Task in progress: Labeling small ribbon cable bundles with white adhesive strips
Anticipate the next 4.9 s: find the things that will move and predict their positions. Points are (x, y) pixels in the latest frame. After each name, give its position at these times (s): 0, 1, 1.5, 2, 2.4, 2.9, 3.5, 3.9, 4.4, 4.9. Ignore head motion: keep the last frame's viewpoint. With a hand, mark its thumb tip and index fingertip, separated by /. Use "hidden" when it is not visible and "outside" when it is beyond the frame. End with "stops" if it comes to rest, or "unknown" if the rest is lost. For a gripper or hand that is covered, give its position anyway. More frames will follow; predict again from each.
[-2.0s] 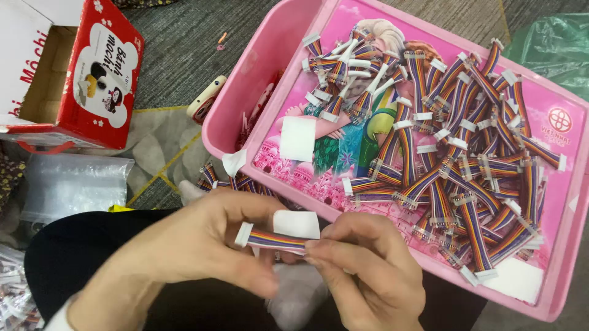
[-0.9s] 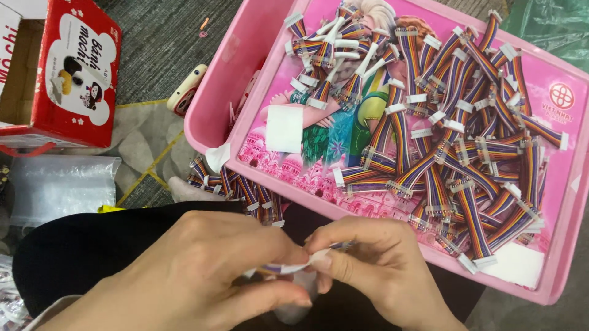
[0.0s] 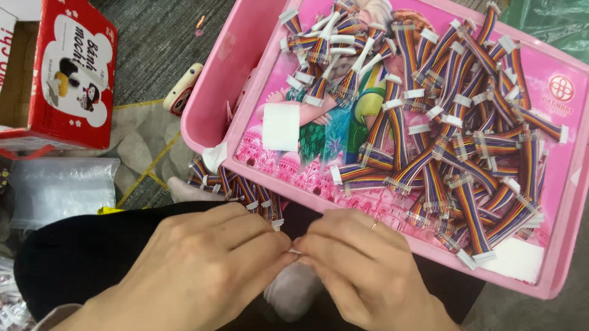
rainbow ribbon cable: hidden hidden (273, 276) (292, 239) (289, 270) (284, 246) (289, 258) (349, 207) (350, 200) (347, 192)
left hand: (284, 257)/(278, 252) (381, 56)/(335, 55) (247, 197)/(247, 194) (238, 241)/(243, 221) (272, 271)/(287, 210) (283, 220)/(296, 198) (290, 273)/(295, 260) (263, 138)/(263, 131) (273, 125)/(267, 115) (276, 131)/(267, 121)
right hand: (305, 262)/(300, 247) (272, 278)/(274, 262) (282, 284)/(280, 277) (303, 259)/(296, 224) (294, 264)/(288, 286) (291, 263)/(267, 277) (304, 272)/(290, 268) (352, 216)/(350, 196) (352, 210)/(348, 194) (348, 207)/(347, 189)

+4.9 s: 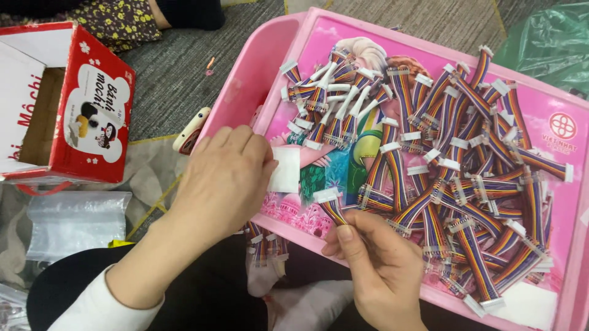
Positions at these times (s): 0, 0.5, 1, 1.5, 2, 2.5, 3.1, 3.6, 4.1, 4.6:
rainbow ribbon cable: (341, 222) (352, 212) (328, 243) (297, 265) (304, 267) (294, 283) (326, 250) (302, 256) (298, 245) (289, 289)
white adhesive strip: (283, 169) (303, 232) (283, 271) (281, 198) (282, 192) (272, 211) (284, 269) (290, 266) (283, 255) (295, 268)
left hand: (272, 163)/(263, 155) (288, 273)/(287, 265) (284, 287)/(285, 241) (282, 259)/(273, 201) (284, 285)/(289, 215) (284, 299)/(276, 213) (273, 276)/(287, 258) (298, 271)/(293, 271) (300, 268)/(289, 263) (281, 324)/(304, 291)
right hand: (343, 237)/(342, 218) (353, 229)/(351, 210) (336, 258)/(319, 244) (308, 270)/(286, 270) (318, 279)/(302, 307) (304, 301)/(292, 309) (333, 268)/(316, 256) (313, 279)/(305, 251) (315, 282)/(315, 261) (313, 308)/(316, 296)

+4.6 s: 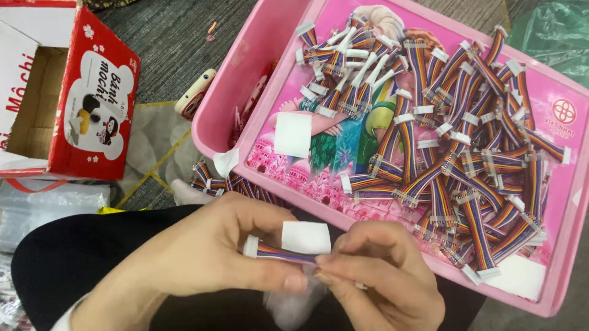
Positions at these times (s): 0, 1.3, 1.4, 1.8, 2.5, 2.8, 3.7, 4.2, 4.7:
rainbow ribbon cable: (299, 257) (304, 263) (307, 268) (304, 262) hidden hidden hidden hidden hidden
white adhesive strip: (306, 237) (304, 264) (307, 268) hidden hidden hidden hidden hidden hidden
rainbow ribbon cable: (408, 148) (408, 148) (408, 148) (408, 148) (421, 159) (469, 170) (323, 239) (353, 208) (348, 203)
left hand: (293, 289)/(315, 259) (288, 263)/(296, 254) (288, 274)/(294, 261) (341, 288)/(332, 275) (429, 135)/(397, 101) (459, 149)/(460, 119) (309, 259)/(342, 206) (263, 135)/(261, 130) (278, 117)/(272, 112)
right hand: (320, 277)/(325, 265) (318, 277)/(313, 267) (318, 280)/(315, 268) (341, 279)/(315, 273) (382, 253)/(378, 238) (418, 236)/(421, 199) (330, 262)/(306, 281) (356, 225)/(348, 207) (353, 219)/(342, 205)

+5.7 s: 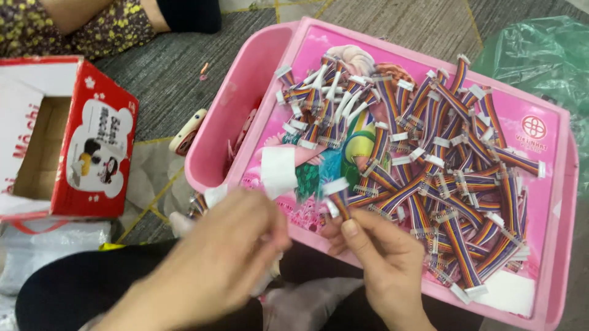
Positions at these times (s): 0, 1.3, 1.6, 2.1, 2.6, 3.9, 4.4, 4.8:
rainbow ribbon cable: (347, 216) (338, 237) (346, 239) (325, 231) (259, 263) (268, 325) (256, 315) (258, 314)
white adhesive strip: (274, 257) (253, 310) (258, 298) (225, 306) (254, 277) (275, 315) (262, 309) (264, 310)
left hand: (280, 243)/(280, 235) outside/(253, 306) (248, 317)/(249, 292) (208, 316)/(218, 307) (248, 294)/(247, 295) outside (246, 330)/(243, 320) (251, 316)/(247, 309)
right hand: (349, 232)/(338, 214) (343, 253)/(326, 246) (349, 251)/(334, 230) (334, 254)/(313, 249) (282, 286)/(275, 254) (295, 328)/(300, 308) (283, 322)/(279, 307) (286, 320)/(273, 302)

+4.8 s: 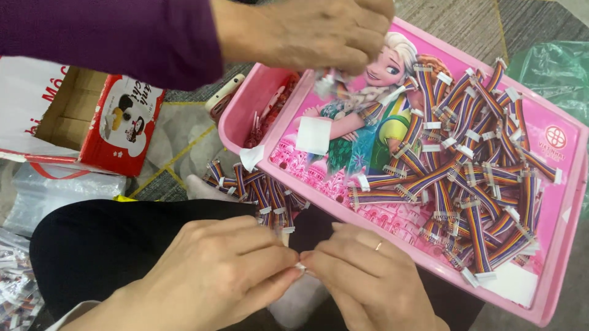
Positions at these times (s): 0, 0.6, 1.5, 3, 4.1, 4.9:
rainbow ribbon cable: (300, 267) (309, 272) (356, 79) stops
white adhesive strip: (300, 267) (311, 275) (357, 78) stops
rainbow ribbon cable: (386, 181) (386, 181) (369, 213) (356, 217) (350, 211) (349, 202)
left hand: (291, 269)/(287, 262) (307, 268)/(307, 267) (372, 177)/(382, 158) (301, 120)/(299, 116) (306, 126)/(298, 118) (313, 163)/(313, 154)
right hand: (318, 279)/(308, 261) (315, 282)/(304, 282) (373, 207)/(351, 198) (364, 222)/(357, 209) (360, 218)/(351, 213) (360, 211)/(353, 200)

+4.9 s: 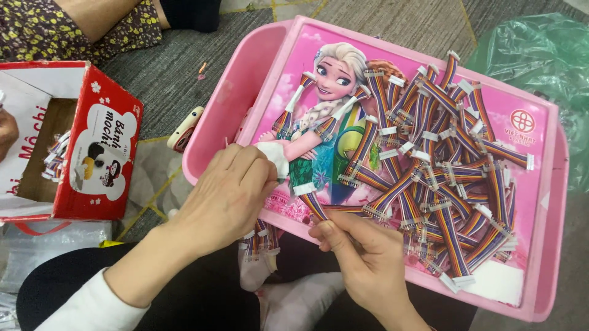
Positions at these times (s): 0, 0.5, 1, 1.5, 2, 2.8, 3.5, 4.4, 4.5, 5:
rainbow ribbon cable: (321, 216) (338, 204) (343, 233) (315, 240) (298, 276) (298, 253) (282, 261) (309, 294) (304, 293) (296, 286)
white adhesive strip: (273, 159) (296, 220) (279, 255) (272, 214) (287, 194) (294, 264) (291, 276) (301, 302) (297, 298) (290, 291)
left hand: (272, 186)/(270, 178) (277, 240)/(277, 237) (281, 259)/(270, 196) (277, 261)/(274, 212) (285, 290)/(294, 201) (300, 267)/(298, 278) (293, 246)/(295, 237) (302, 319)/(283, 313) outside/(287, 307) (284, 303)/(283, 281)
right hand: (325, 228)/(318, 217) (340, 219)/(329, 206) (349, 244)/(329, 251) (321, 254)/(304, 244) (310, 289)/(288, 299) (311, 271)/(299, 252) (295, 295)/(296, 284) (312, 302)/(304, 293) (317, 297)/(309, 283) (313, 293)/(304, 286)

